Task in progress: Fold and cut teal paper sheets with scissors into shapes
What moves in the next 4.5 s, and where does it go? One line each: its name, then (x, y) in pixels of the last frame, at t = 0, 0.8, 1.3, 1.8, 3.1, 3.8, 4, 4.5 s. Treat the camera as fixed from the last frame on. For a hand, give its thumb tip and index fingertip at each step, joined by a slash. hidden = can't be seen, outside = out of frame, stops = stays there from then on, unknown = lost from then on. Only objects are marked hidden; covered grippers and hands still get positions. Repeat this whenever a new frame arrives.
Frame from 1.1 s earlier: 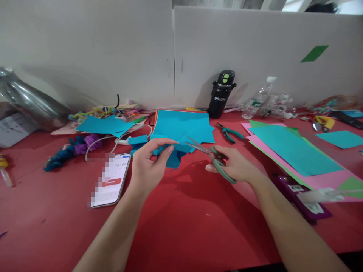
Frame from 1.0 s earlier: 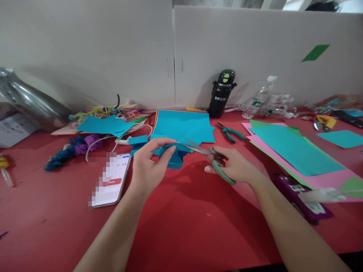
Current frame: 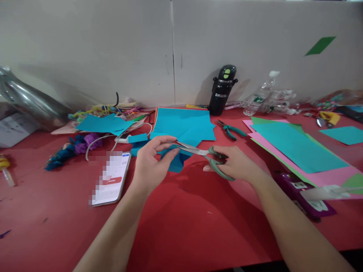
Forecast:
green-handled scissors: (208, 154) (207, 154) (212, 144) (221, 140) (221, 142) (227, 138) (228, 137) (226, 139)
small creased teal paper: (178, 157) (180, 159) (185, 160) (189, 158) (193, 175) (191, 169) stops
left hand: (179, 149)/(176, 140) (179, 149)/(177, 142) (177, 147)/(173, 141) (180, 157)/(179, 143) (196, 160)/(192, 166) (191, 152)/(186, 152) (192, 153)/(187, 147) (194, 155)/(189, 148)
right hand: (206, 168)/(217, 163) (204, 164)/(219, 163) (197, 163)/(207, 159) (203, 157)/(210, 151) (207, 154)/(216, 158) (204, 157)/(214, 152) (205, 158)/(214, 153) (204, 162)/(214, 156)

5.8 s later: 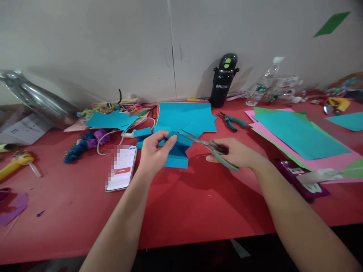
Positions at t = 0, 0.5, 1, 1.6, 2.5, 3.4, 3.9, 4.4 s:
left hand: (177, 137)/(174, 143) (182, 140)/(181, 145) (183, 141)/(181, 147) (182, 141)/(181, 145) (181, 141)/(179, 147) (182, 141)/(180, 146) stops

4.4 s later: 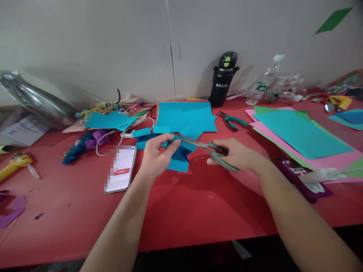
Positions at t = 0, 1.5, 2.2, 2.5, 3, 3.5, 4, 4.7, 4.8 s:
green-handled scissors: (209, 148) (208, 150) (207, 150) (207, 150) (208, 151) (209, 145) (208, 148) (213, 137) (213, 136)
small creased teal paper: (180, 153) (179, 154) (179, 154) (179, 154) (180, 155) (181, 155) (181, 154) (153, 131) (148, 127)
left hand: (181, 141)/(180, 145) (180, 140)/(180, 143) (180, 140)/(180, 144) (180, 140)/(180, 144) (180, 141)/(180, 145) (181, 141)/(180, 147) (181, 141)/(180, 146) (144, 124)/(137, 122) (140, 123)/(131, 121)
right hand: (208, 163)/(218, 157) (206, 164)/(215, 160) (205, 163)/(216, 160) (206, 163)/(214, 160) (206, 163)/(215, 160) (207, 158)/(215, 156) (206, 161)/(215, 156) (206, 147)/(216, 146) (206, 146)/(216, 146)

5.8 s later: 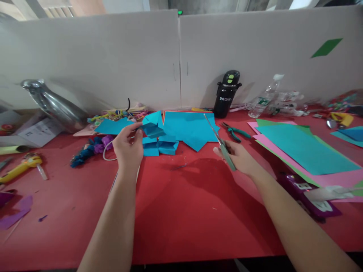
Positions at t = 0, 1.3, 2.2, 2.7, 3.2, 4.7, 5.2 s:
green-handled scissors: (222, 144) (236, 142) (246, 145) stops
teal paper strip: (200, 135) (200, 135) (232, 124) (228, 132) (245, 130) stops
left hand: (142, 130)/(143, 123) (202, 159)/(197, 153) (208, 173)/(212, 155) (206, 173)/(208, 158) (206, 173)/(209, 158) (208, 175)/(210, 162) (208, 174)/(210, 162)
right hand: (213, 151)/(222, 153) (237, 145)/(240, 145) (241, 133)/(241, 132) (230, 143)/(226, 136) (216, 147)/(211, 145) (220, 141)/(215, 142) (219, 142)/(213, 144)

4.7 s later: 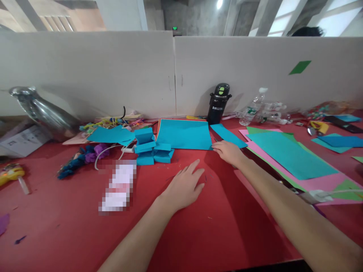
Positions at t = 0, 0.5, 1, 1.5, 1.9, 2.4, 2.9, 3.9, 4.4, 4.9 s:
large teal paper sheet: (184, 134) (184, 134) (185, 131) (185, 135) (188, 127) (200, 130) (200, 164) (205, 158) (200, 150) (191, 147)
left hand: (203, 183)/(205, 170) (203, 183)/(205, 170) (201, 181)/(202, 168) (199, 181)/(201, 169) (200, 181)/(201, 170) (197, 166)/(192, 151) (190, 165)/(187, 151) (189, 161)/(181, 148) (177, 148)/(180, 147) (191, 156)/(183, 145)
right hand: (215, 149)/(210, 149) (213, 150)/(208, 151) (214, 139)/(216, 143) (209, 142)/(218, 150) (213, 142)/(213, 143) (230, 137)/(231, 137) (202, 206)/(201, 206) (214, 160)/(216, 162) (216, 149)/(219, 151) (208, 148)/(214, 134)

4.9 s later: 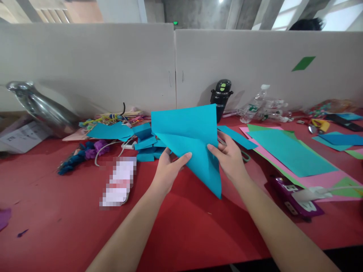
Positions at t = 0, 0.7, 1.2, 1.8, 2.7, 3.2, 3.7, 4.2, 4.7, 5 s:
large teal paper sheet: (192, 142) (189, 145) (184, 140) (182, 139) (194, 132) (206, 130) (205, 127) (206, 125) (210, 131) (212, 133)
left hand: (191, 152)/(183, 142) (183, 150)/(175, 137) (180, 148)/(172, 136) (183, 150)/(170, 134) (204, 166)/(194, 149) (208, 169)/(202, 158) (206, 168)/(202, 158) (206, 168)/(202, 158) (208, 171)/(205, 168) (210, 175)/(204, 173)
right hand: (209, 144)/(214, 131) (204, 147)/(219, 160) (203, 151)/(217, 163) (203, 151)/(210, 166) (212, 142)/(217, 159) (223, 136)/(223, 153) (223, 135)/(222, 152) (222, 136)/(224, 153) (226, 134)/(230, 152) (228, 134)/(232, 150)

